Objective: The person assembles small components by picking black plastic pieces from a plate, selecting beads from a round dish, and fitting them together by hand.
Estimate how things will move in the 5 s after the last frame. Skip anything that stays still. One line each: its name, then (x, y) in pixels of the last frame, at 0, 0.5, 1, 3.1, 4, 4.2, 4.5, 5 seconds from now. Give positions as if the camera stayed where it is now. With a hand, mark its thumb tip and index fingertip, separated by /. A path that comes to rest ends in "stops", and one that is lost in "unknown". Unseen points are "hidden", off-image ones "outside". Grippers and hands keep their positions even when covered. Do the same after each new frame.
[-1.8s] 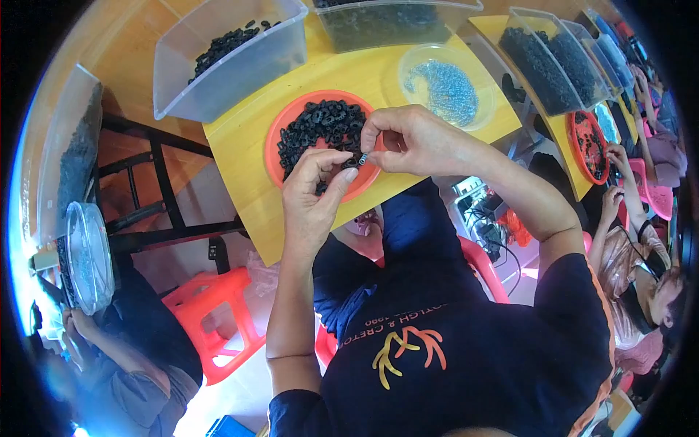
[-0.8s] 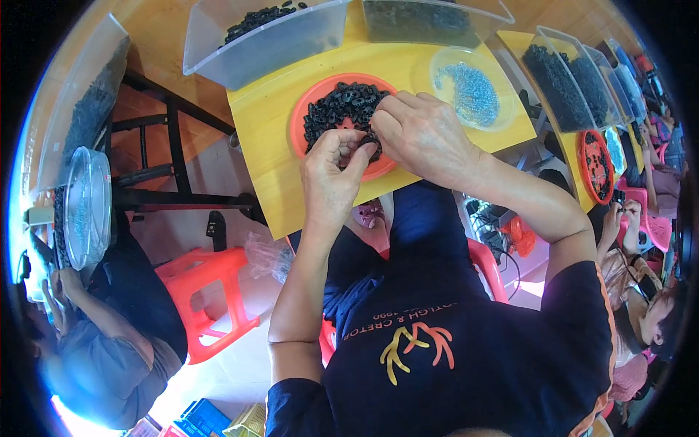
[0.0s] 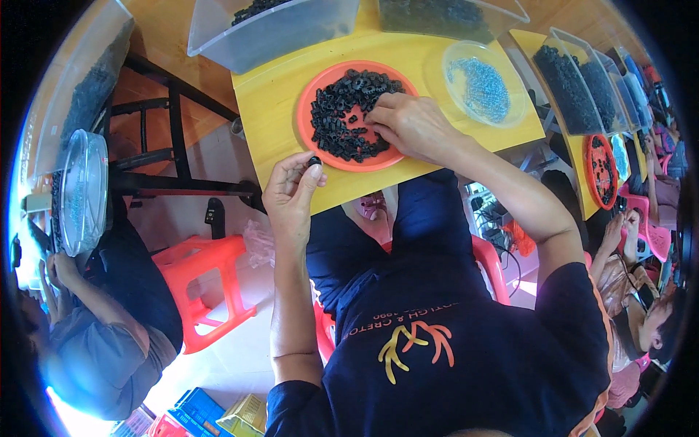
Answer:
black oval plastic housing: (315, 162) (331, 158) (356, 157) (380, 180) (372, 167) (367, 167) (380, 176) (390, 186)
small black plastic insert: hidden (364, 130) (364, 143) (386, 179) hidden hidden hidden hidden
left hand: (317, 168)/(309, 154) (334, 164)/(327, 150) (360, 167)/(355, 149) (380, 185)/(381, 176) (373, 173)/(371, 164) (365, 171)/(364, 157) (379, 185)/(381, 158) (384, 195)/(392, 167)
right hand: (381, 132)/(374, 124) (370, 141)/(370, 129) (372, 148)/(371, 141) (394, 184)/(401, 181) (384, 170)/(396, 170) (376, 167)/(372, 170) (396, 166)/(364, 171) (403, 175)/(370, 175)

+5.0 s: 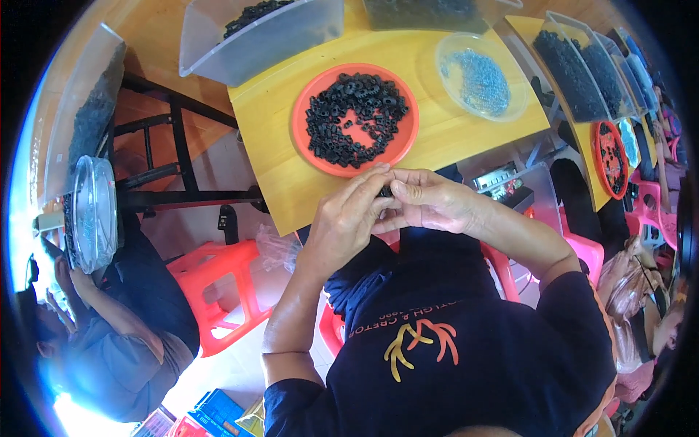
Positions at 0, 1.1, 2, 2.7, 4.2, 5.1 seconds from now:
black oval plastic housing: (386, 191) (389, 177) (216, 18) hidden hidden hidden
black oval plastic housing: hidden hidden hidden hidden (344, 129) (368, 150)
left hand: (381, 199)/(386, 172) (377, 193)/(382, 166) (224, 21)/(214, 17) (324, 101)/(327, 89) (347, 136)/(344, 124) (364, 162)/(365, 143)
right hand: (398, 179)/(366, 181) (408, 150)/(364, 169) (434, 137)/(428, 141) (428, 142)/(429, 142) (426, 127)/(419, 129) (463, 83)/(462, 78)

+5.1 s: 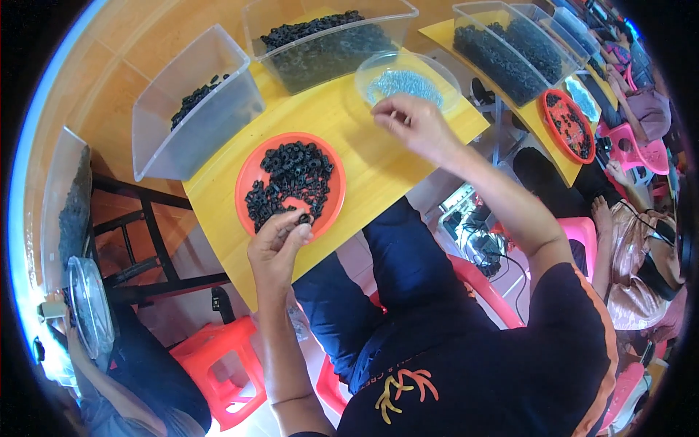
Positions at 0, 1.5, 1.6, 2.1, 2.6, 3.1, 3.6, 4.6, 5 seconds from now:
black oval plastic housing: (304, 219) (306, 219) (305, 220) (301, 219) (303, 218) (320, 208) (322, 233) (313, 253) (294, 247)
small silvery-blue spring bead: hidden hidden hidden hidden hidden (333, 177) (321, 234) (313, 251) (294, 245)
left hand: (304, 231)/(299, 213) (307, 228)/(303, 214) (306, 227)/(303, 214) (300, 226)/(296, 212) (303, 225)/(298, 210) (319, 216)/(312, 197) (325, 243)/(317, 229) (314, 261)/(309, 250) (294, 255)/(290, 243)
right hand: (378, 121)/(377, 116) (377, 134)/(375, 127) (375, 135)/(374, 127) (377, 118)/(373, 112) (369, 117)/(370, 113) (341, 169)/(328, 176) (333, 233)/(327, 223) (307, 210)/(298, 201) (295, 206)/(293, 206)

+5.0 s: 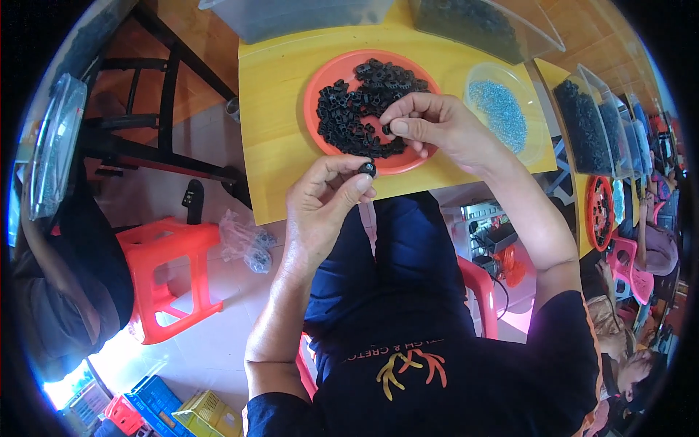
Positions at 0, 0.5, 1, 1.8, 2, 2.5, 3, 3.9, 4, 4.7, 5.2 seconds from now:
black oval plastic housing: (367, 169) (388, 162) (384, 159) (379, 127) (365, 122) (334, 145) (323, 160) (333, 162) (334, 159) (381, 158) (403, 183)
small silvery-blue spring bead: (368, 167) (376, 162) (385, 157) (379, 124) (365, 120) (334, 142) (324, 157) (333, 159) (335, 157) hidden hidden
small black plastic insert: (388, 129) (399, 154) (400, 155) hidden hidden hidden hidden hidden hidden hidden hidden
small black plastic insert: hidden hidden hidden hidden hidden hidden hidden hidden hidden (395, 147) (411, 182)
left hand: (364, 178)/(363, 163) (384, 171)/(383, 153) (383, 168)/(379, 152) (378, 134)/(373, 125) (363, 130)/(358, 118) (331, 155)/(328, 139) (321, 169)/(318, 156) (330, 170)/(326, 156) (331, 168)/(328, 154) (381, 166)/(375, 148) (403, 191)/(401, 176)
right hand: (395, 127)/(386, 127) (414, 143)/(396, 147) (413, 162)/(404, 147) (405, 119)/(394, 114) (433, 134)/(421, 120) (384, 258)/(386, 250) (402, 128)/(411, 124) (382, 132)/(376, 120) (380, 129)/(371, 117) (411, 144)/(394, 138) (422, 189)/(427, 181)

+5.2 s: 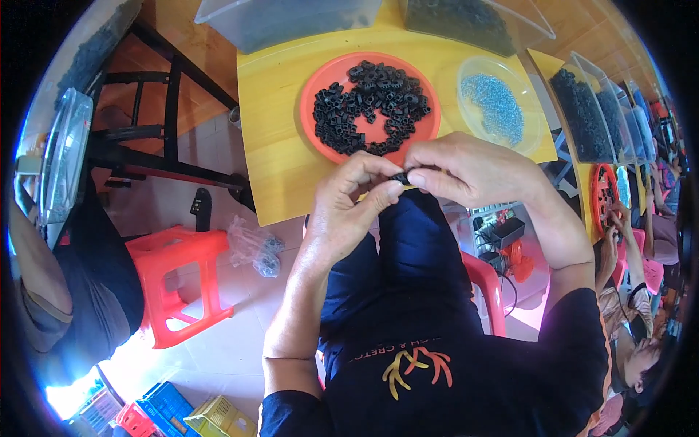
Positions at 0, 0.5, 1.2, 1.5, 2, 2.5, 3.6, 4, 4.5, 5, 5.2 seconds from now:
black oval plastic housing: (398, 179) (398, 186) (401, 184) (404, 176) outside hidden hidden hidden hidden hidden hidden
black oval plastic housing: hidden hidden hidden hidden hidden hidden (389, 158) (395, 157) (416, 155) (417, 189) (408, 197)
small silvery-blue spring bead: hidden hidden hidden hidden hidden hidden hidden hidden (455, 133) (429, 154) (418, 162)
left hand: (398, 186)/(395, 172) (399, 190)/(397, 179) (398, 195)/(413, 162) (405, 188)/(415, 153) outside (364, 95)/(360, 87) (387, 168)/(387, 148) (395, 168)/(394, 146) (414, 167)/(415, 148) (416, 199)/(420, 181) (405, 210)/(410, 196)
right hand: (416, 183)/(422, 176) (415, 189)/(424, 192) (418, 176)/(381, 182) (423, 168)/(385, 172) (450, 155)/(445, 149) (446, 168)/(443, 161) (475, 115)/(475, 112) (469, 117)/(470, 114) (467, 132)/(460, 127) (433, 186)/(435, 174) (414, 207)/(421, 193)

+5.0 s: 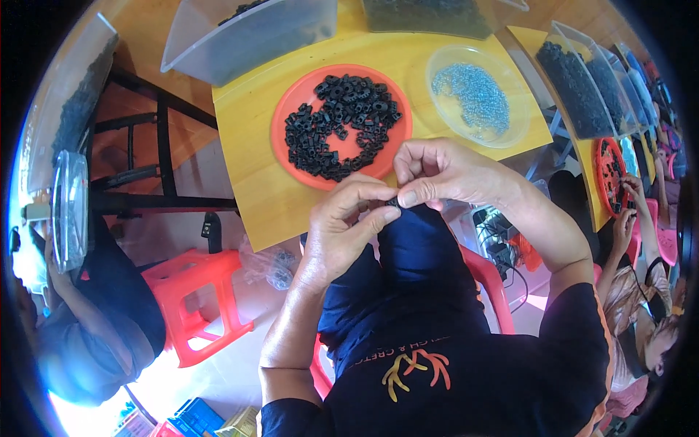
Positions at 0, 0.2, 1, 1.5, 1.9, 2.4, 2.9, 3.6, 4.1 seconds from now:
black oval plastic housing: (392, 202) (384, 212) (356, 211) (347, 208) (347, 208) (344, 205) (345, 187) (364, 212) (373, 214)
small silvery-blue spring bead: (399, 165) (390, 175) (357, 210) (348, 207) (348, 207) (345, 204) (345, 185) hidden hidden
small black plastic insert: hidden hidden hidden hidden (347, 173) (353, 172) (352, 178) (369, 209) (378, 210)
left hand: (392, 212)/(393, 194) (383, 225)/(386, 210) (357, 220)/(354, 205) (348, 217)/(345, 203) (348, 217)/(346, 203) (345, 214)/(341, 199) (345, 197)/(341, 181) (364, 218)/(362, 204) (373, 223)/(371, 213)
right hand: (402, 200)/(408, 185) (389, 222)/(399, 205) (360, 164)/(355, 153) (368, 139)/(359, 132) (360, 184)/(357, 166) (360, 181)/(362, 172) (362, 169)/(349, 168) (374, 212)/(387, 205) (390, 211)/(396, 212)

